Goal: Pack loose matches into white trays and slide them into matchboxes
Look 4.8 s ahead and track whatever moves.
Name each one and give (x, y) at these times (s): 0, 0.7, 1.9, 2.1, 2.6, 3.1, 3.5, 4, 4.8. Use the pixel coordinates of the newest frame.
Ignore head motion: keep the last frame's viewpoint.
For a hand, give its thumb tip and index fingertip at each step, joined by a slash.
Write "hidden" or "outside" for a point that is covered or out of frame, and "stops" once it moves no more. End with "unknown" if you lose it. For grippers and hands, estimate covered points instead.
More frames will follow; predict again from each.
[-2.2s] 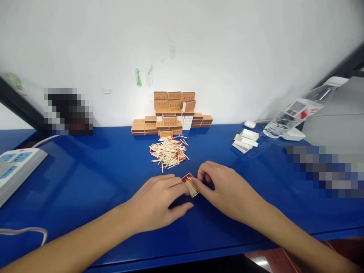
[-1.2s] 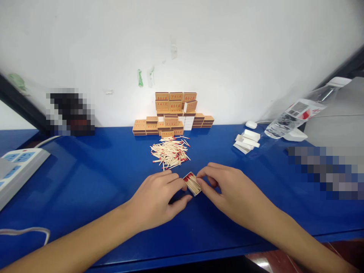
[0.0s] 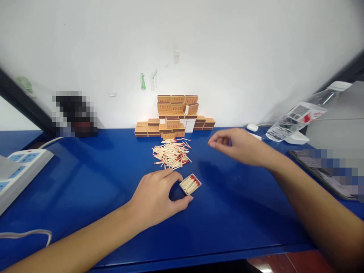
white tray full of matches: (191, 184) (190, 182) (196, 164) (196, 161) (195, 157) (197, 154) (197, 155) hidden hidden
orange matchbox sleeve: (210, 120) (212, 116) (178, 159) (178, 160) (179, 160) (182, 157) (183, 157) (181, 155) (138, 119)
left hand: (188, 196)/(182, 183) (181, 180)/(180, 171) (175, 168)/(175, 152) (174, 169)/(176, 153) (178, 171)/(176, 153) (183, 168)/(180, 149) (182, 167)/(179, 148) (180, 167)/(175, 150) (138, 122)/(135, 117)
right hand: (208, 152)/(208, 157) (216, 115)/(219, 114) (201, 172)/(197, 163) (201, 168)/(196, 158) (199, 164)/(194, 153) (200, 160)/(194, 148) (199, 161)/(193, 150) (186, 179)/(184, 142) (199, 161)/(192, 157)

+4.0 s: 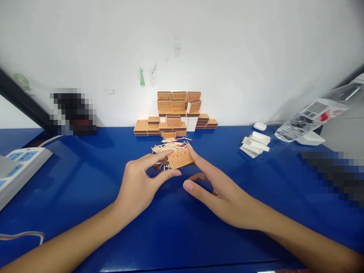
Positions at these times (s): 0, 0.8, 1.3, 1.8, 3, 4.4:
orange matchbox sleeve: (180, 158) (138, 117) (140, 118) stops
white matchbox tray: hidden (265, 149) (265, 149) (265, 149) (225, 153) (184, 202)
left hand: (180, 170)/(175, 151) (137, 120)/(134, 115) (142, 122)/(136, 118) (143, 122)/(133, 112) (163, 163)/(162, 162) (182, 214)/(177, 198)
right hand: (185, 184)/(185, 143) (200, 163)/(193, 159) (202, 158)/(197, 161) (206, 155)/(200, 157) (226, 156)/(231, 161) (187, 169)/(178, 166)

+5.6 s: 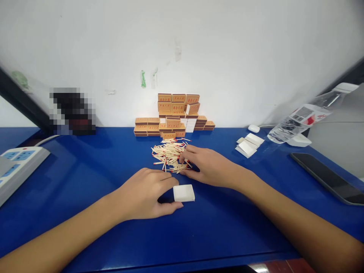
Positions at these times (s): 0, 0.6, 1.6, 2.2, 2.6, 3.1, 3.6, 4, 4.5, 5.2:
white matchbox tray: (184, 193) (182, 187) (181, 180) stops
small bunch of matches: (183, 162) (186, 167) (186, 167) (185, 170) (185, 170) (180, 175) stops
red-tipped match: hidden hidden hidden hidden (176, 170) (157, 165) hidden hidden hidden hidden
left hand: (180, 204)/(177, 191) (178, 195)/(176, 184) (179, 173)/(175, 169) (178, 171)/(174, 176) (175, 171)/(172, 175) (153, 164)/(148, 166) (167, 176)/(170, 175) (170, 178)/(171, 182) (171, 181)/(174, 182) (172, 178)/(174, 181)
right hand: (183, 170)/(181, 164) (187, 170)/(191, 170) (193, 172)/(195, 171) (189, 175)/(188, 173) (190, 173)/(190, 172) (185, 179)/(185, 177) (194, 178)/(194, 175) (193, 177)/(195, 179) (187, 179)/(188, 181) (187, 179)/(189, 182)

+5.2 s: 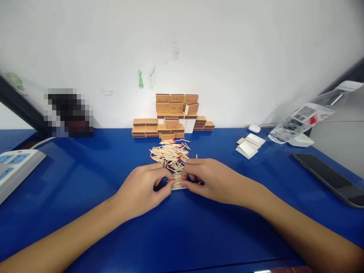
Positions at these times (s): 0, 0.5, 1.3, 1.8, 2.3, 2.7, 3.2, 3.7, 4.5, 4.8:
red-tipped match: hidden hidden hidden (192, 183) (193, 161) (189, 164) (176, 167) (174, 184) hidden hidden
left hand: (170, 181)/(172, 185) (166, 181)/(169, 180) (168, 181)/(167, 188) (174, 192)/(168, 174) (152, 173)/(148, 172) (163, 167)/(157, 172) (177, 165)/(175, 171) (166, 178)/(166, 178) (172, 188)/(172, 187) (174, 195)/(172, 186)
right hand: (185, 183)/(187, 186) (181, 183)/(185, 185) (183, 180)/(185, 184) (199, 183)/(203, 186) (195, 159)/(196, 162) (192, 165)/(193, 168) (174, 173)/(180, 175) (180, 182)/(182, 185) (183, 193)/(186, 182) (190, 164)/(188, 165)

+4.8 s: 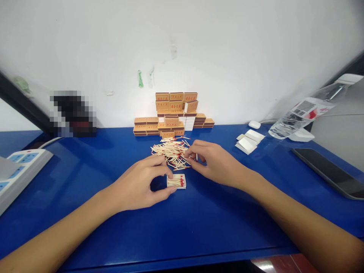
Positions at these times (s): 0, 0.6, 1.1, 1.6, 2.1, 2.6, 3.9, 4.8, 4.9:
small bunch of matches: hidden (171, 153) (178, 154) (176, 177) stops
left hand: (175, 188)/(173, 181) (173, 192)/(166, 180) (176, 187)/(167, 177) (176, 188)/(167, 177) (168, 180)/(166, 182) (167, 183)/(164, 179) (167, 176)/(164, 178) (161, 179)/(159, 183) (162, 180)/(160, 186)
right hand: (190, 160)/(187, 161) (174, 157)/(177, 156) (179, 158)/(185, 159) (187, 174)/(188, 172) (187, 174)/(186, 176) (184, 177)/(182, 178) (185, 186)/(183, 179) stops

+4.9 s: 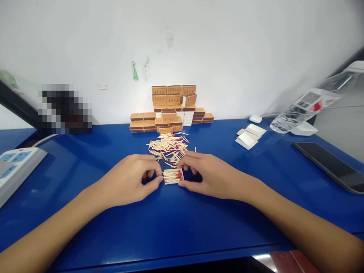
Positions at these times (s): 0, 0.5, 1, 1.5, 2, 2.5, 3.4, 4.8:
left hand: (158, 178)/(156, 184) (170, 178)/(168, 177) (165, 177)/(171, 181) (166, 177)/(169, 178) (164, 172)/(162, 172) (165, 172)/(162, 176) (169, 178)/(174, 180) (171, 186)/(179, 180)
right hand: (183, 182)/(181, 176) (182, 184)/(180, 175) (182, 183)/(180, 175) (182, 183)/(181, 176) (182, 183)/(182, 176) (183, 182)/(181, 174) (183, 182)/(180, 174) (189, 181)/(186, 184)

